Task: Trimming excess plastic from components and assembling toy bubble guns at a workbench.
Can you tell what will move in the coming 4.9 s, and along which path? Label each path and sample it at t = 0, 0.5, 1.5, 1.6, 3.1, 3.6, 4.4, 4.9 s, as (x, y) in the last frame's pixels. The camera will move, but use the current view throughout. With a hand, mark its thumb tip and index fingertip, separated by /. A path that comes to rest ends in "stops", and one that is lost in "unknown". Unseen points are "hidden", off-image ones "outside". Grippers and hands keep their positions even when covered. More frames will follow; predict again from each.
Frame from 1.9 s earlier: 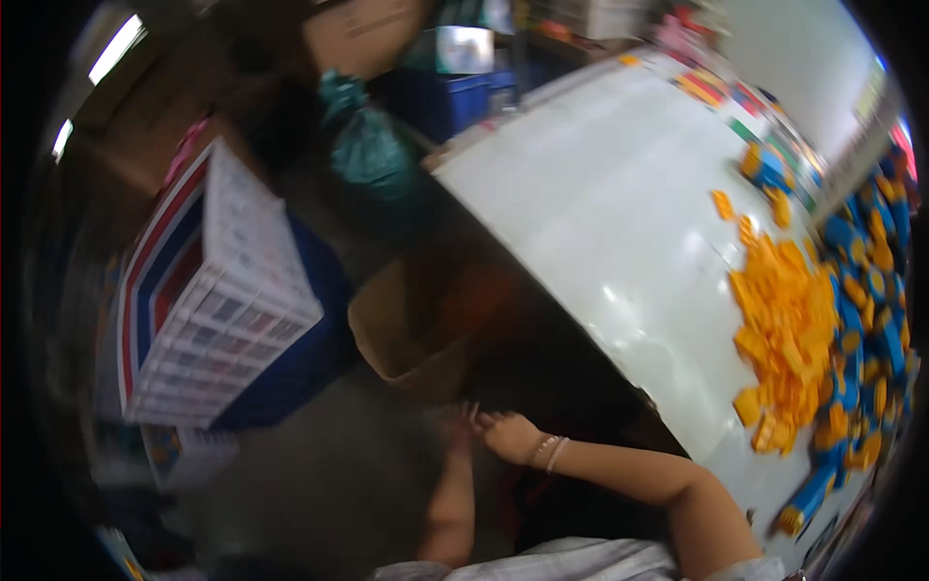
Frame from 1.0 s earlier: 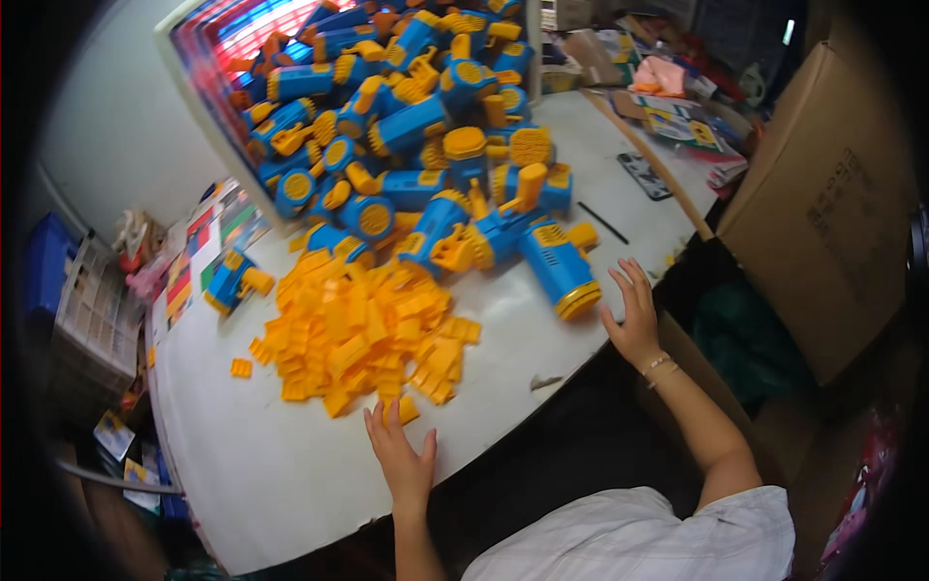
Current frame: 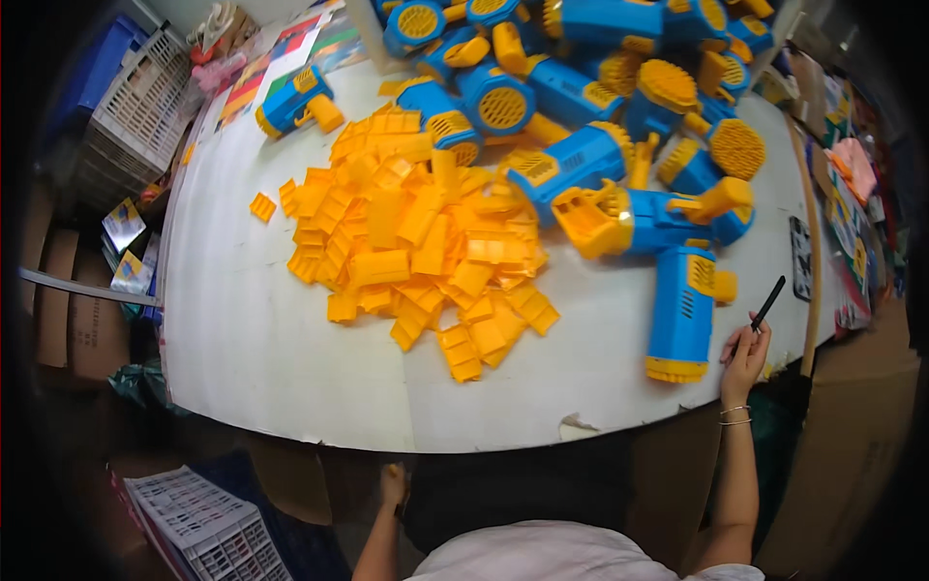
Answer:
black utility knife: (766, 305) (758, 331) (683, 465) (652, 488) (571, 445) (573, 383) (560, 420) (474, 463)
yellow ribbed plastic cover: hidden hidden (510, 540) (499, 544) (495, 457) (521, 449) (493, 439) (450, 465)
left hand: (395, 463)/(396, 468) (415, 527)/(417, 526) (483, 511)/(537, 494) (455, 498)/(536, 497) (486, 460)/(525, 412) (520, 453)/(518, 436) (498, 432)/(509, 426) (453, 459)/(471, 463)
right hand: (749, 331)/(751, 316) (750, 358)/(751, 355) (676, 479)/(662, 455) (652, 490)/(634, 466) (598, 450)/(582, 449) (592, 416)/(566, 409) (576, 435)/(564, 423) (506, 473)/(500, 461)

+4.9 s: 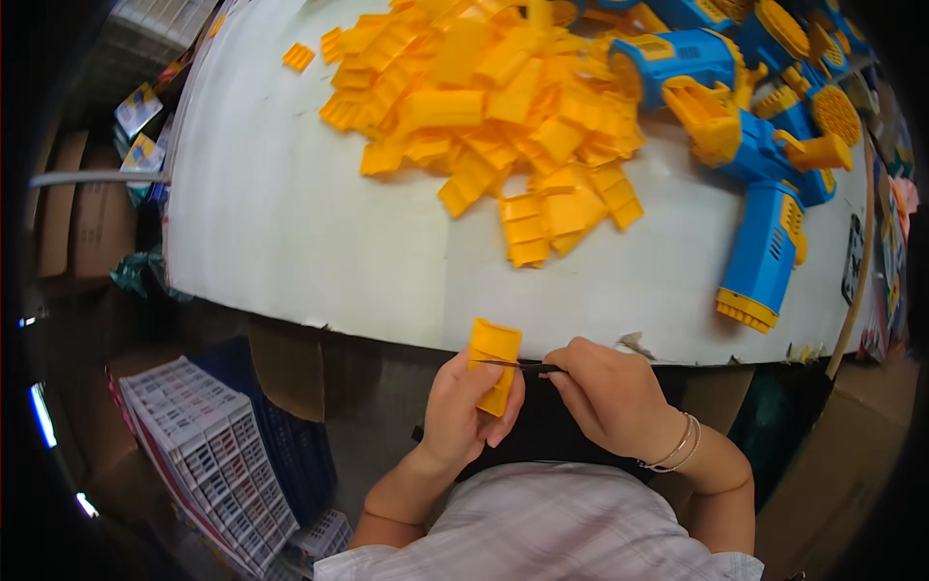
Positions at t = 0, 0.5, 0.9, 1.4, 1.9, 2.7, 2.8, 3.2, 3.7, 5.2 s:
black utility knife: (534, 366) (427, 406) (436, 386) (473, 342) (509, 297) (536, 309) (539, 321) (535, 304) (529, 285) (557, 302)
yellow ribbed plastic cover: (493, 366) (396, 417) (399, 388) (409, 372) (427, 362) (458, 333) (443, 316) (476, 344) (467, 344) (494, 366)
left hand: (492, 360)/(513, 367) (392, 409)/(412, 412) (396, 386)/(415, 392) (406, 366)/(429, 367) (421, 357)/(446, 364) (487, 339)/(494, 325) (473, 332)/(481, 322) (480, 350)/(479, 358) (477, 354)/(475, 364) (496, 363)/(502, 380)
right hand: (551, 387)/(548, 370) (453, 407)/(460, 401) (467, 377)/(471, 374) (482, 370)/(487, 362) (523, 333)/(527, 325) (509, 336)/(516, 330) (528, 336)/(529, 324) (530, 340)/(543, 339) (532, 342)/(537, 342) (501, 340)/(501, 323)

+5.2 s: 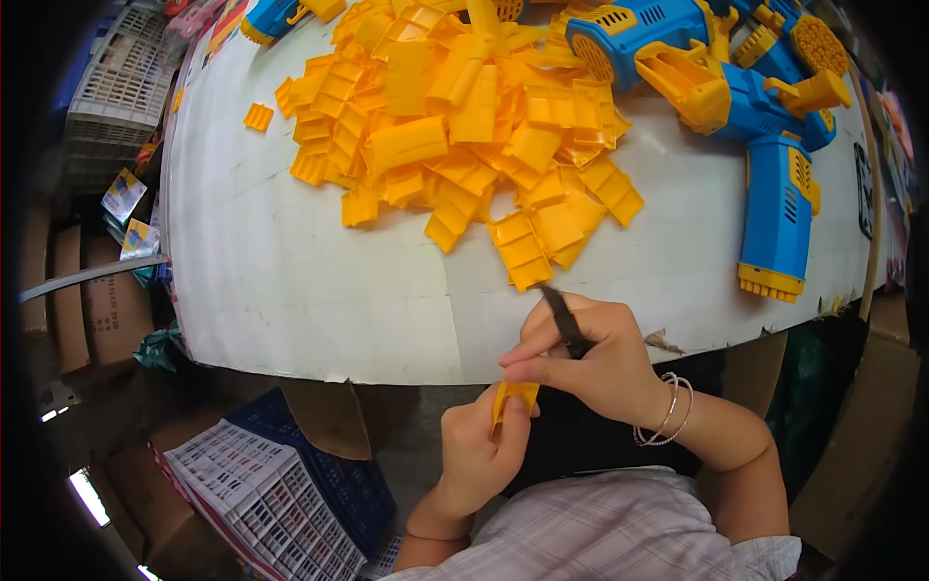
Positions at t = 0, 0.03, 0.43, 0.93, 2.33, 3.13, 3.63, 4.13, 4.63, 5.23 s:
black utility knife: (566, 324) (570, 312) (623, 232) (612, 263) (589, 304) (524, 366) (553, 309) (544, 320) (561, 299) (559, 301)
yellow ribbed plastic cover: (514, 398) (515, 394) (365, 319) stops
yellow ribbed plastic cover: (520, 251) (520, 251) (520, 251) (503, 265) (514, 374) (479, 374) (481, 376) (495, 387) (499, 364) (526, 380)
left hand: (516, 393)/(526, 407) (517, 393)/(528, 410) (385, 334)/(349, 311) (532, 286)/(504, 248) (510, 365)/(528, 384) (474, 365)/(492, 391) (479, 367)/(492, 389) (490, 380)/(518, 381) (503, 365)/(492, 349) (537, 366)/(533, 347)
right hand: (515, 374)/(512, 357) (518, 370)/(516, 356) (599, 243)/(612, 225) (619, 286)/(603, 260) (615, 343)/(608, 326) (563, 376)/(561, 362) (577, 341)/(580, 324) (537, 359)/(523, 330) (523, 352)/(521, 296) (537, 342)/(543, 329)

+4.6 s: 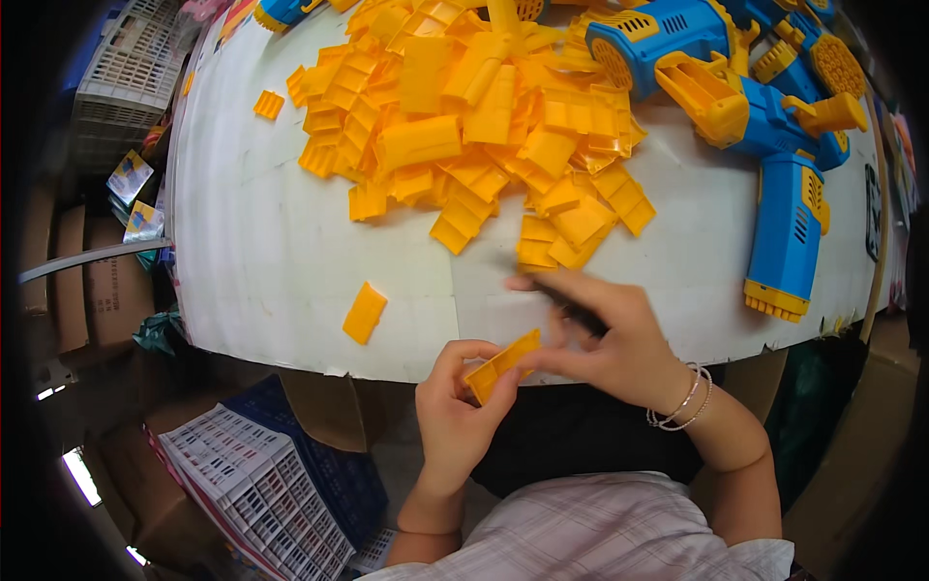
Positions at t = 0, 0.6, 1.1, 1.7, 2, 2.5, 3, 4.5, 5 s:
black utility knife: (569, 305) (567, 306) (562, 368) (553, 361) (574, 301) (546, 342) (538, 346) (557, 317) (563, 311)
yellow ribbed plastic cover: (502, 366) (529, 384) (517, 365) (518, 372) (514, 374) (501, 362) (503, 351) (517, 386) (517, 375)
left hand: (506, 367)/(496, 350) (540, 370)/(537, 350) (535, 362)/(537, 336) (528, 377)/(529, 361) (523, 372)/(527, 366) (500, 362)/(509, 359) (509, 361)/(507, 350) (523, 373)/(528, 370) (521, 375)/(528, 359)
right hand: (527, 356)/(528, 299) (541, 346)/(549, 333) (578, 384)/(570, 364) (573, 382)/(574, 366) (590, 333)/(596, 319) (570, 359)/(576, 348) (562, 364)/(564, 350) (526, 359)/(524, 335) (526, 350)/(529, 330)

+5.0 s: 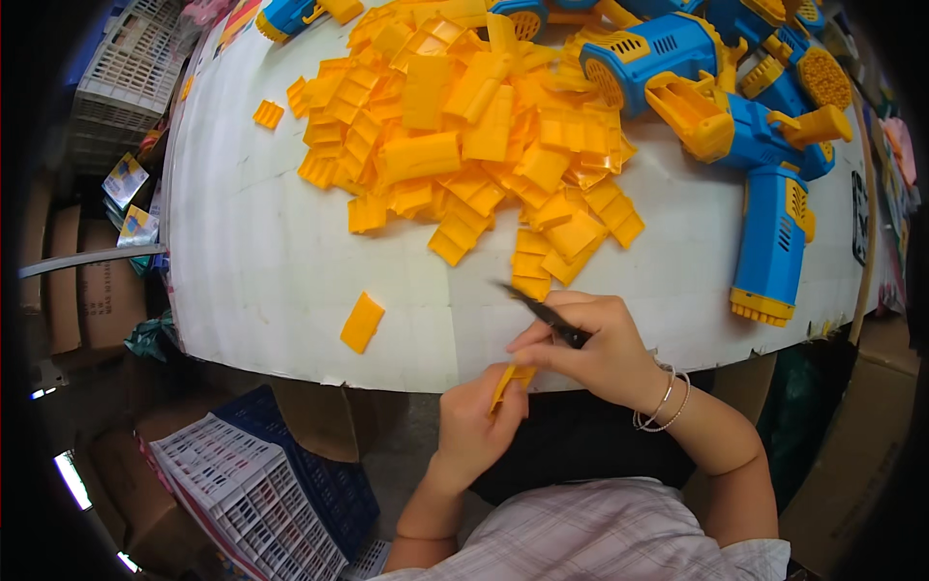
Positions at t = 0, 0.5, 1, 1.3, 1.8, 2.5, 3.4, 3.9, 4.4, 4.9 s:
black utility knife: (555, 321) (593, 246) (536, 317) (565, 277) (564, 292) (543, 339) (539, 356) (573, 309) (548, 325) (593, 305)
yellow ribbed plastic cover: (511, 382) (343, 307) stops
yellow ribbed plastic cover: (531, 266) (531, 266) (518, 326) (506, 359) (504, 358) (503, 359) (512, 361) (510, 363) (508, 375) (500, 378)
left hand: (514, 383)/(521, 367) (504, 307)/(464, 281) (521, 332)/(521, 327) (510, 358)/(514, 357) (505, 362)/(513, 360) (505, 361)/(507, 353) (513, 366)/(509, 347) (513, 368)/(509, 344) (510, 383)/(510, 360) (497, 377)/(500, 364)
right hand: (520, 358)/(522, 339) (588, 274)/(589, 251) (560, 342)/(559, 322) (594, 303)/(591, 288) (583, 332)/(581, 314) (570, 362)/(572, 343) (570, 378)/(570, 358) (585, 337)/(587, 316) (579, 356)/(576, 331) (546, 360)/(542, 347)

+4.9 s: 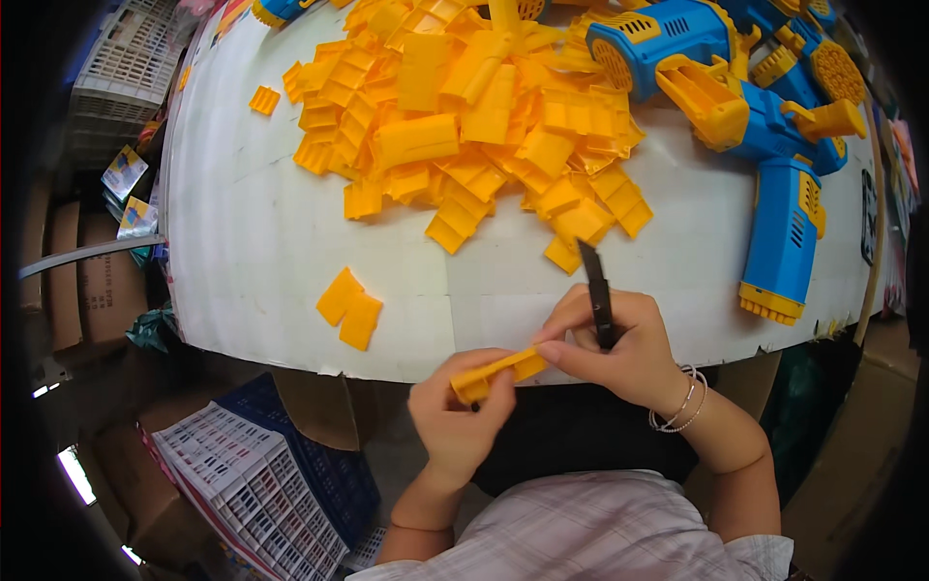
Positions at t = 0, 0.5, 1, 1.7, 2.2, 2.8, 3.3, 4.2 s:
black utility knife: (599, 298) (542, 362) (547, 369) (552, 322) (564, 295) (542, 345) (548, 334) (623, 223)
yellow ribbed plastic cover: (499, 373) (491, 358) (489, 365) (479, 361) (483, 356) (488, 357) (486, 355) (385, 312)
left hand: (497, 371)/(501, 357) (487, 350)/(503, 339) (484, 355)/(505, 353) (474, 349)/(495, 364) (475, 350)/(493, 356) (484, 345)/(499, 354) (482, 345)/(498, 351) (381, 315)/(357, 296)
right hand: (549, 354)/(545, 341) (563, 375)/(571, 359) (566, 386)/(591, 377) (566, 337)/(591, 335) (584, 321)/(603, 316) (558, 363)/(584, 359) (569, 347)/(594, 348) (591, 246)/(608, 214)

